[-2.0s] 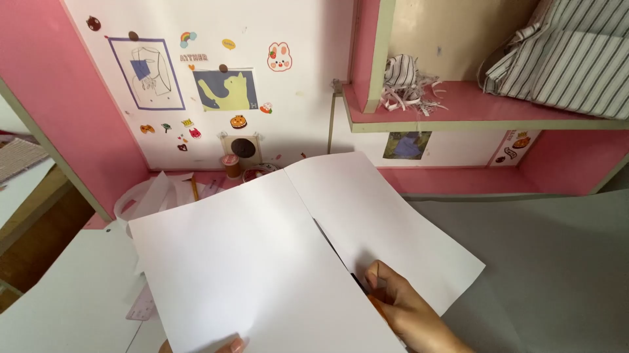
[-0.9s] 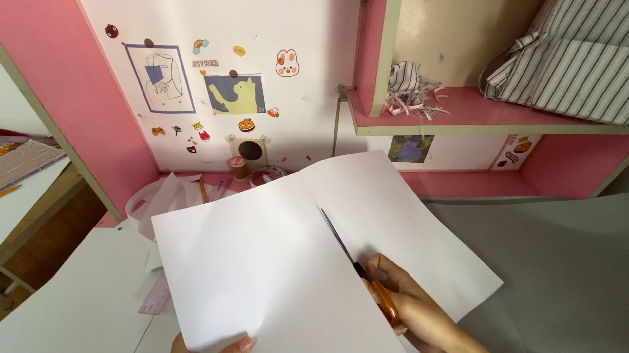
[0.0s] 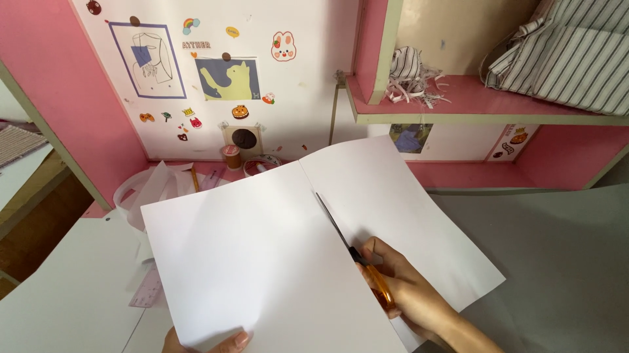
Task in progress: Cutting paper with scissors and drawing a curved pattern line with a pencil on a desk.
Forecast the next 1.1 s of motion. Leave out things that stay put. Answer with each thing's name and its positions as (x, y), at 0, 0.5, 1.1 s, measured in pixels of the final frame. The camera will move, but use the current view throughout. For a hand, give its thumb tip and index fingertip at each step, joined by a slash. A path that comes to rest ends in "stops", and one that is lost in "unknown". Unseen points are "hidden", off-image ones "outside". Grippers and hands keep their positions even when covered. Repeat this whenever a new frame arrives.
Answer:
left hand: (246, 344)/(226, 337) (249, 336)/(209, 348) (247, 341)/(220, 341)
right hand: (354, 265)/(373, 270) (365, 283)/(374, 270) (358, 274)/(371, 269)

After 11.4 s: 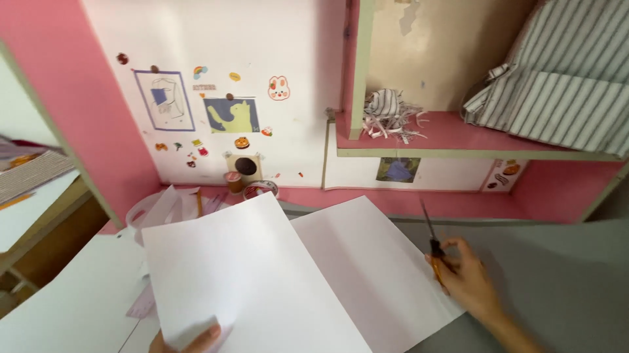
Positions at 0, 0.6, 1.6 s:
large white paper sheet: (241, 289) (228, 304) (191, 290)
left hand: (224, 323)/(201, 315) (184, 288)/(175, 257) (306, 273)/(284, 251)

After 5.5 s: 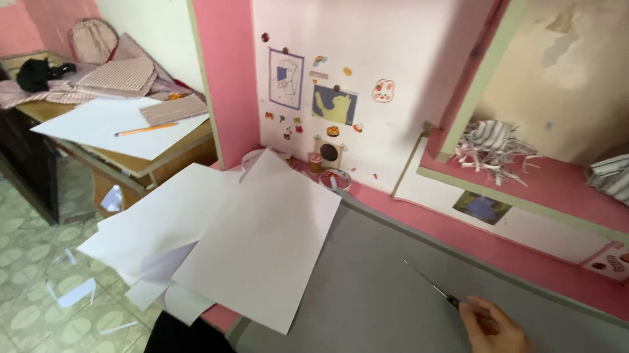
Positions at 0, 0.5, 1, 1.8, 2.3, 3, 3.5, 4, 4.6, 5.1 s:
orange-handled scissors: (453, 301) (427, 318) (218, 180) (210, 219) stops
large white paper sheet: (265, 238) (265, 238) (265, 238) (271, 244) (376, 299) (384, 301) (388, 298) (389, 297) (393, 301) (393, 301)
yellow pencil: hidden hidden hidden hidden (293, 176) (293, 170) (377, 220) (524, 308) (455, 274) (395, 298)
curled white paper strip: hidden hidden hidden hidden (260, 171) (252, 171) (242, 182) stops
right hand: (463, 306)/(464, 301) (447, 313)/(427, 314) (481, 306)/(478, 290) (472, 303)/(465, 299) (458, 310)/(469, 283) (436, 309)/(440, 288) (436, 310)/(460, 276) (530, 283)/(500, 276) (486, 278)/(449, 272) (396, 309)/(407, 314)

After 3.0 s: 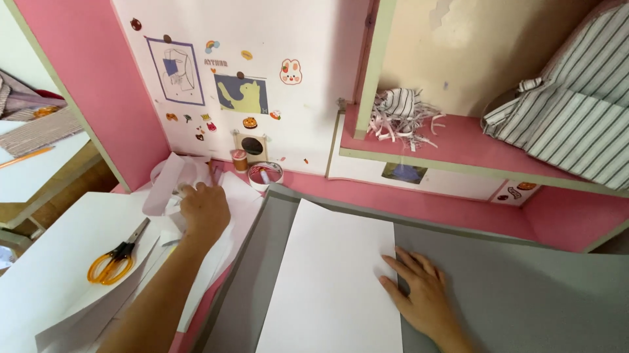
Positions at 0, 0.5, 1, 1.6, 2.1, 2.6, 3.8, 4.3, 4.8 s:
yellow pencil: (212, 176) (312, 212) (451, 260) (391, 248) (342, 288) (377, 245) (381, 234) (390, 231) (401, 227)
curled white paper strip: (164, 188) (157, 202) stops
left hand: (214, 209)/(212, 199) (254, 217)/(252, 217) (312, 277)/(316, 226) (306, 280)/(312, 219) (305, 268)/(311, 227) (300, 270)/(310, 230) (309, 233)/(319, 205) (326, 270)/(351, 237) (352, 290)/(362, 259)
right hand: (382, 281)/(383, 259) (382, 284)/(396, 247) (453, 235)/(429, 233) (418, 242)/(386, 245) (347, 294)/(358, 296) (388, 252)/(375, 238) (346, 277)/(375, 227) (369, 262)/(378, 224) (381, 255)/(389, 222)

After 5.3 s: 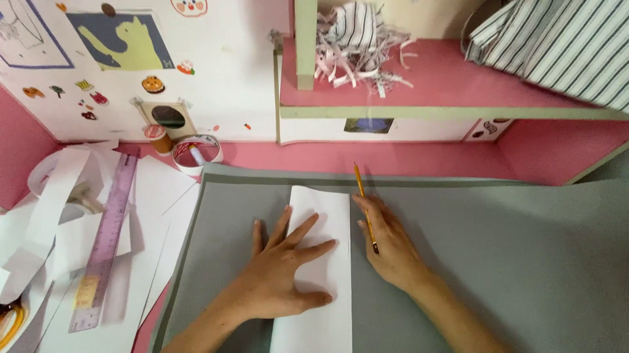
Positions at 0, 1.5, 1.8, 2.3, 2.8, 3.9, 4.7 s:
large white paper sheet: (316, 275) (314, 289) (316, 290) (314, 296) (313, 295) (315, 291) (316, 271)
yellow pencil: (366, 208) (353, 222) (348, 228) (345, 227) (346, 226) (348, 230) (364, 219)
left hand: (328, 302)/(335, 244) (333, 301)/(340, 246) (334, 303)/(334, 240) (334, 329)/(332, 238) (333, 328)/(330, 235) (329, 310)/(318, 226) (317, 286)/(305, 196)
right hand: (362, 227)/(354, 199) (341, 271)/(335, 215) (343, 320)/(331, 219) (342, 318)/(330, 222) (342, 319)/(330, 221) (339, 323)/(333, 224) (343, 318)/(352, 206)

